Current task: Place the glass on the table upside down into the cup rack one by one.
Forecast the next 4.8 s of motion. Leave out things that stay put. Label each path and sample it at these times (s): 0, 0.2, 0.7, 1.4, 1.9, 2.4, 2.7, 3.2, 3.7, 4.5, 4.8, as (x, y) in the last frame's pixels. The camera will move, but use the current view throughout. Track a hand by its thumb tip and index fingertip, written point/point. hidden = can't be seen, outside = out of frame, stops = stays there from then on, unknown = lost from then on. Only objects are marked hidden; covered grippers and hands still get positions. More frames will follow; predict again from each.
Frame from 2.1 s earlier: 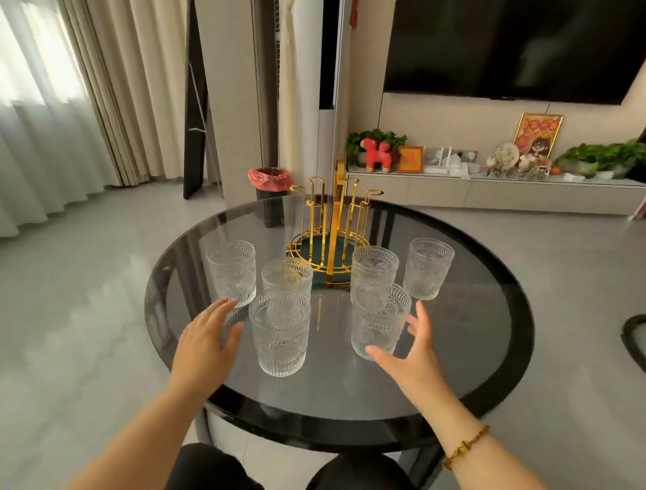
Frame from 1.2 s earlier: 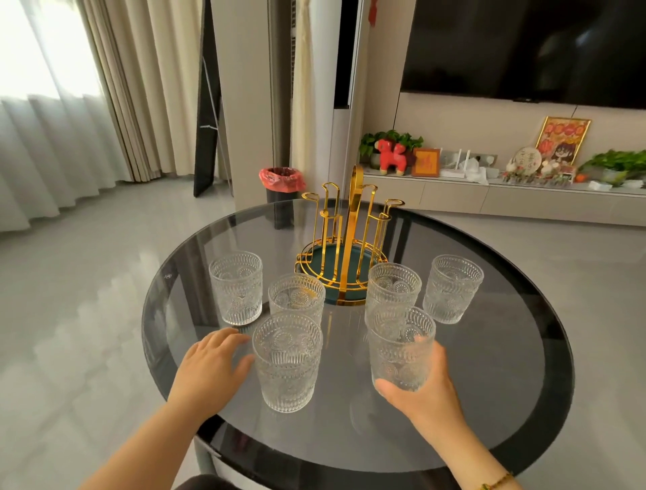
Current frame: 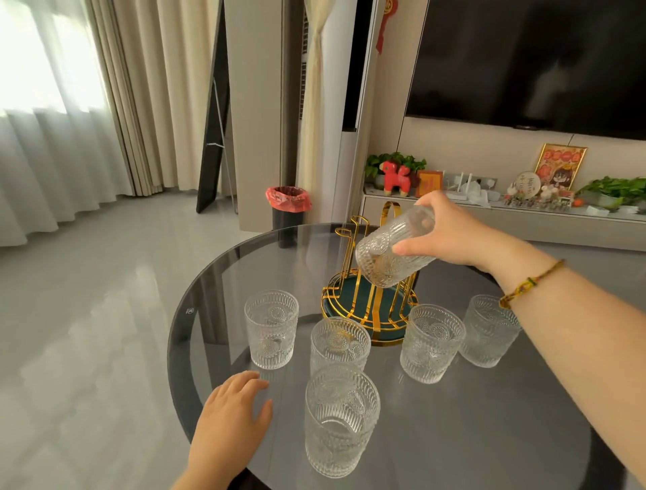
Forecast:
clear ribbed glass: (396, 248) (375, 250) (360, 275) stops
clear ribbed glass: (340, 420) (340, 420) (340, 420) (340, 420) (340, 420) (339, 416) (338, 412) (391, 428) (474, 323) (433, 256) (415, 266)
left hand: (273, 393)/(271, 372) (272, 396)/(269, 377) (275, 389)/(273, 368) (274, 389)/(273, 368) (278, 393)/(271, 365) (280, 406)/(270, 373) (281, 405)/(271, 372) (288, 408)/(278, 377) (312, 410)/(301, 382) (313, 403)/(301, 373) (318, 407)/(300, 385)
right hand: (386, 246)/(407, 204) (366, 253)/(383, 208) (347, 272)/(360, 231) (351, 264)/(365, 229) (380, 401)/(399, 364) (307, 465)/(358, 381) (310, 461)/(351, 397) (378, 477)/(391, 411) (477, 326)/(510, 308) (425, 242)/(452, 212) (402, 260)/(421, 224)

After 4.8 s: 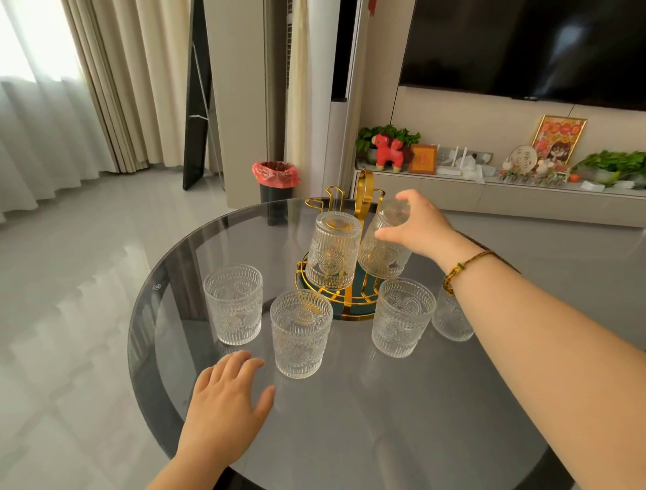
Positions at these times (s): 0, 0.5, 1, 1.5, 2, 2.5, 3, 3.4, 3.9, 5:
clear ribbed glass: (388, 238) (383, 251) stops
clear ribbed glass: (402, 317) (402, 317) (402, 317) (402, 317) (402, 317) (405, 319) (451, 310) (479, 228) (452, 200) (397, 223)
left hand: (276, 383)/(264, 361) (272, 387)/(258, 380) (273, 385)/(258, 377) (275, 422)/(273, 404) (363, 453)/(362, 420) (357, 441)/(356, 406) (385, 396)/(385, 394) (365, 249)/(363, 212) (358, 245)/(352, 211) (358, 249)/(350, 213)
right hand: (372, 231)/(395, 193) (366, 239)/(382, 208) (365, 239)/(380, 211) (419, 298)/(453, 262) (378, 362)/(428, 315) (377, 342)/(414, 321) (429, 333)/(455, 302) (472, 238)/(501, 221) (447, 182)/(475, 155) (377, 210)/(398, 192)

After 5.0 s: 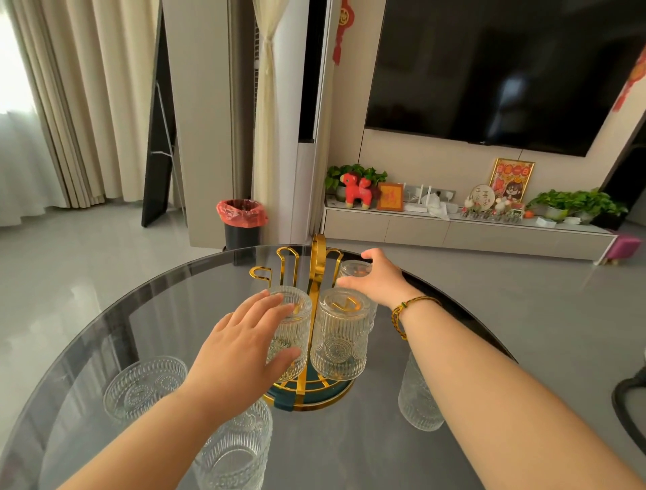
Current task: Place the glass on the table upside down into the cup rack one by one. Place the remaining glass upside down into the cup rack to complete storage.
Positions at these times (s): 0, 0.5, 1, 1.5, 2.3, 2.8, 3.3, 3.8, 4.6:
clear ribbed glass: (423, 393) (423, 393) (423, 393) (423, 393) (432, 380) (452, 363) (430, 246) (362, 225) (330, 264)
left hand: (304, 341)/(298, 293) (305, 339)/(298, 291) (306, 338)/(297, 289) (388, 467)/(386, 459) outside/(351, 456) outside/(377, 447) (313, 327)/(302, 280) (307, 316)/(303, 287) (295, 312)/(304, 286)
right hand: (333, 279)/(357, 255) (337, 281)/(357, 260) (352, 279)/(373, 255) (452, 373)/(470, 346) (403, 406)/(440, 389) (439, 383)/(453, 365) (430, 242)/(459, 224) (357, 213)/(387, 187) (317, 267)/(327, 236)

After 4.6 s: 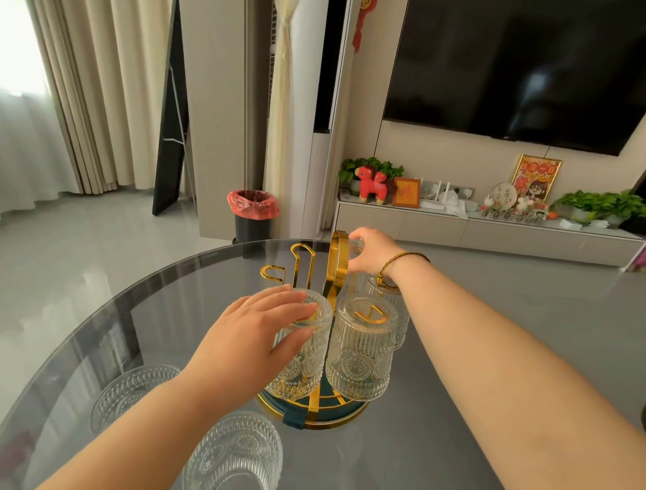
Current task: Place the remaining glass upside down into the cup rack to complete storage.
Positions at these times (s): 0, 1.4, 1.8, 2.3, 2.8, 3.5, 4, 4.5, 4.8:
clear ribbed glass: (233, 463) (233, 463) (242, 472) outside (256, 447) (288, 222) (267, 266) (261, 300) (261, 300)
left hand: (313, 323)/(325, 293) outside/(164, 463) outside outside outside outside outside outside outside
right hand: (336, 268)/(347, 234) outside/(302, 432) outside/(263, 442) outside/(245, 481) outside/(271, 429) (264, 205)/(306, 168) (240, 255)/(281, 216) (240, 289)/(276, 254) (237, 286)/(274, 249)

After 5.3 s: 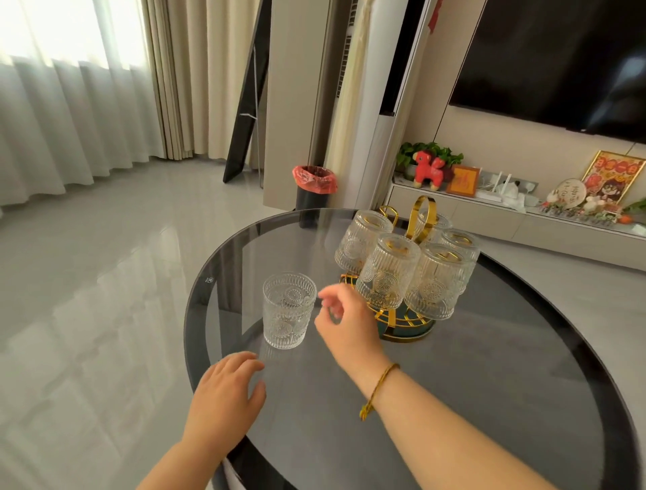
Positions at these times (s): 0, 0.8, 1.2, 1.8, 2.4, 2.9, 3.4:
clear ribbed glass: (288, 310) (288, 301) (311, 268) (426, 161) (404, 179) (399, 184) (389, 209)
left hand: (264, 376)/(265, 361) (266, 367)/(258, 337) (267, 366)/(259, 337) (285, 342)/(278, 322) (294, 331)/(285, 308) (297, 330)/(287, 307) (293, 335)/(284, 330)
right hand: (321, 309)/(317, 296) (266, 329)/(298, 297) (300, 286)/(305, 275) (419, 156)/(451, 131) (388, 174)/(408, 149) (387, 176)/(406, 156) (378, 214)/(380, 182)

